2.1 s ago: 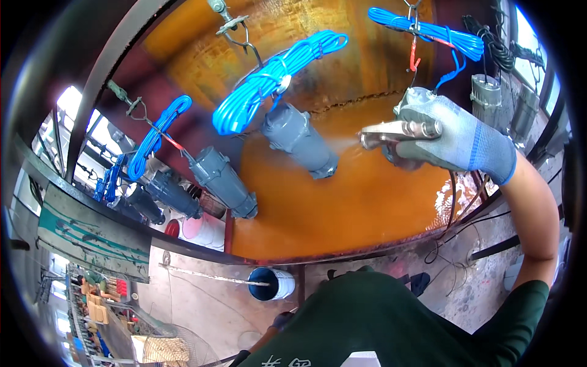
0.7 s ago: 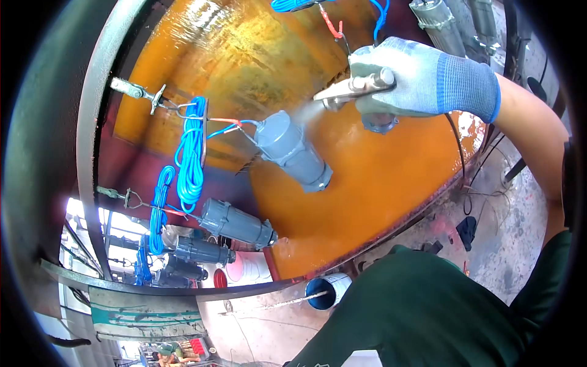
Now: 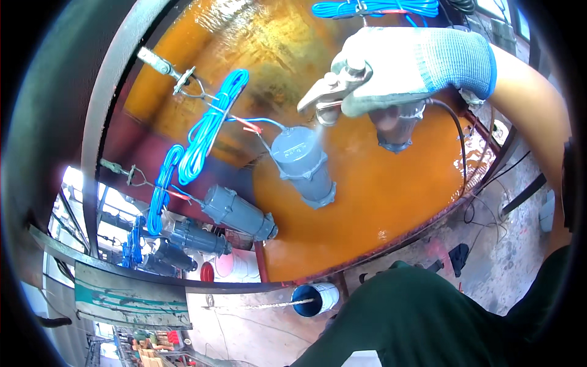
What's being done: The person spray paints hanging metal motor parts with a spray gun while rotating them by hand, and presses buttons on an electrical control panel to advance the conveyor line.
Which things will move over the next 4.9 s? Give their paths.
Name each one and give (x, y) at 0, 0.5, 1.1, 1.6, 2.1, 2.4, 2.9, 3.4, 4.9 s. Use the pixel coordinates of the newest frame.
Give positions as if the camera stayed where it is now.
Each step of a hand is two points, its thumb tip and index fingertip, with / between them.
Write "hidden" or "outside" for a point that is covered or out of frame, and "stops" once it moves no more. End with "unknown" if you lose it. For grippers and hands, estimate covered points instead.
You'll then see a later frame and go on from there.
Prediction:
metal spray gun: (334, 90) (409, 156) (439, 190) (437, 223) (429, 228) (426, 234) (424, 190) (400, 183) (416, 103)
gray-blue pump motor: (304, 166) (304, 166) (324, 163) (292, 171) (308, 178) (316, 174) (318, 165) (311, 171) (319, 157)
coiled blue power cable with white tie: (211, 126) (211, 126) (269, 106) (240, 88) (297, 71) (308, 79) (315, 88) (303, 98) (243, 124)
left hand: (342, 315)/(342, 315) (340, 314)/(340, 313) (228, 141)/(225, 127) (243, 62)/(232, 60) (264, 67)/(257, 56) (259, 81)/(257, 62) (256, 101)/(256, 76) (231, 139)/(234, 108) (222, 171)/(217, 150)
right hand: (344, 114)/(349, 105) (411, 174)/(415, 161) (433, 210)/(435, 203) (442, 232)/(444, 219) (433, 241)/(433, 229) (432, 235)/(435, 224) (424, 206)/(433, 194) (404, 202)/(409, 188) (421, 132)/(427, 119)

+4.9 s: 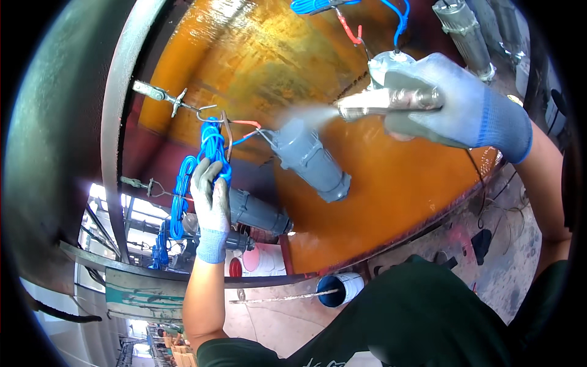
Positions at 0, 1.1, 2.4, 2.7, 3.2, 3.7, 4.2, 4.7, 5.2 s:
metal spray gun: (387, 101) (379, 100) (434, 224) (436, 226) (435, 231) (439, 233) (410, 166) (409, 159) (414, 199)
gray-blue pump motor: (310, 160) (315, 150) (308, 144) (303, 161) (308, 186) (308, 158) (307, 155) (311, 163) (308, 152)
coiled blue power cable with white tie: (215, 151) (222, 118) (216, 126) (221, 113) (256, 94) (243, 106) (238, 115) (236, 116) (238, 110)
left hand: (221, 182)/(215, 163) (212, 165)/(206, 154) (217, 165)/(202, 157) (210, 158)/(190, 146) (235, 114)/(220, 92) (211, 138)/(214, 125) (204, 166)/(206, 160) (201, 172)/(201, 164) (211, 166)/(208, 158)
right hand: (394, 133)/(403, 117) (390, 143)/(392, 121) (433, 238)/(437, 226) (434, 238)/(440, 226) (435, 242)/(438, 232) (439, 243)/(441, 234) (413, 180)/(419, 168) (406, 175)/(411, 170) (411, 212)/(416, 207)

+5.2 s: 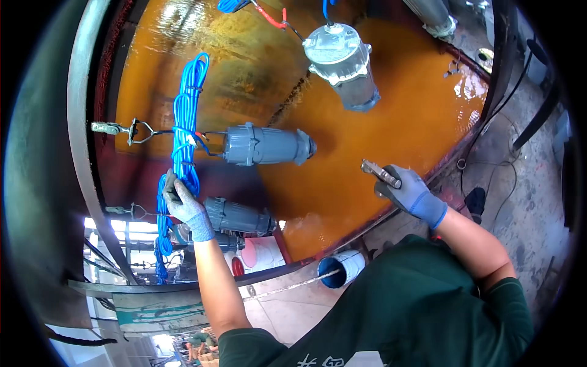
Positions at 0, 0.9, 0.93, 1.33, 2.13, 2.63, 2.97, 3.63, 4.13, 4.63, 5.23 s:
metal spray gun: (381, 174) hidden hidden hidden hidden hidden hidden (460, 272) (464, 274) (476, 244) (475, 218)
gray-blue pump motor: (268, 146) (265, 165) stops
coiled blue power cable with white tie: (187, 124) (181, 146) stops
left hand: (175, 181)/(172, 174) (305, 259)/(308, 254) (310, 263)/(312, 259) (280, 305)/(279, 301) (200, 325)/(190, 336) (202, 327)/(193, 333) (207, 319)/(201, 326) (347, 296)/(351, 295) (351, 288)/(354, 287) (355, 264)/(354, 259) (362, 170)/(355, 154)
right hand: (379, 189)/(385, 182) (455, 233)/(460, 230) (453, 232)/(458, 229) (428, 223)/(437, 215) (389, 218)/(396, 205) (413, 226)/(421, 213) (451, 251)/(460, 240) (454, 282)/(457, 280) (457, 278)/(462, 276) (470, 253)/(472, 248) (468, 230)/(474, 222)

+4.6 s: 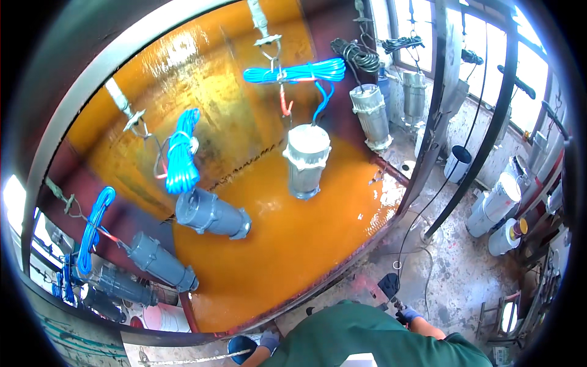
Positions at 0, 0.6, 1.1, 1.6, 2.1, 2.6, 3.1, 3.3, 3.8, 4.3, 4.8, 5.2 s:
metal spray gun: (399, 306) (396, 286) (385, 233) (371, 223) (384, 209) (388, 218) (402, 203) (399, 206) (391, 205) (394, 205) (386, 225) (395, 208)
silver pump motor: (306, 160) (306, 160) (310, 154) (313, 158) (338, 158) (320, 153) (317, 155) (318, 156) (318, 154) (309, 155) (349, 159) (348, 157)
coiled blue power cable with plug: (294, 72) (294, 72) (294, 72) (294, 72) (289, 76) (272, 78) (267, 80) (265, 80) (264, 82) (240, 88) (263, 93) (255, 100)
left hand: (279, 333)/(277, 330) (305, 238)/(302, 224) (306, 168)/(305, 148) (287, 137)/(273, 117) (283, 96)/(277, 84) (239, 104)/(232, 102) (236, 104)/(229, 106) (237, 105)/(228, 107) (235, 107)/(229, 108) (221, 110)/(215, 96) (293, 76)/(286, 68) (277, 88)/(272, 80)
right hand: (395, 314)/(395, 311) (390, 295)/(395, 289) (383, 243)/(386, 238) (370, 231)/(373, 226) (382, 218)/(384, 217) (390, 220)/(391, 221) (400, 212)/(400, 213) (397, 215)/(399, 215) (391, 211)/(394, 208) (390, 216)/(391, 218) (390, 228)/(387, 229) (394, 215)/(392, 215)

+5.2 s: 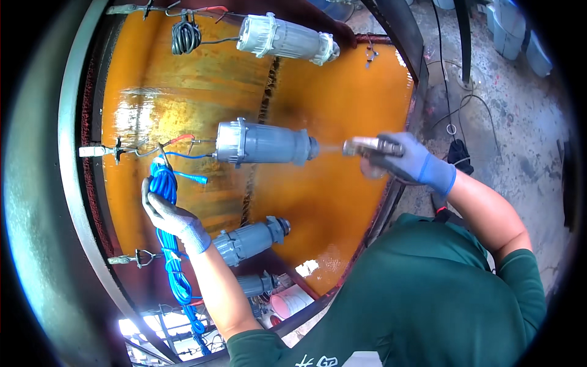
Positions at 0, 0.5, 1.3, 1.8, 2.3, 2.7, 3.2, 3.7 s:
metal spray gun: (371, 148) (349, 165) (375, 148) (375, 155) (373, 133) (366, 147) (373, 142) (371, 167)
silver pump motor: (265, 144) (259, 136) (265, 142) (263, 143) (263, 143) (263, 143) (259, 146) (263, 157)
coiled blue power cable with plug: (162, 186) (164, 179) (163, 171) (161, 161) (162, 160) (162, 160) (157, 153) (163, 146)
left hand: (149, 194)/(145, 181) (157, 203)/(155, 192) (154, 209)/(152, 201) (158, 202)/(155, 201) (163, 200)/(158, 202) (165, 199)/(159, 202) (161, 195)/(155, 197) (167, 182)/(143, 185)
right hand: (373, 161)/(374, 157) (350, 175)/(355, 165) (373, 164)/(375, 163) (376, 158)/(377, 157) (371, 148)/(370, 147) (365, 152)/(366, 150) (370, 153)/(370, 153) (373, 175)/(374, 171)

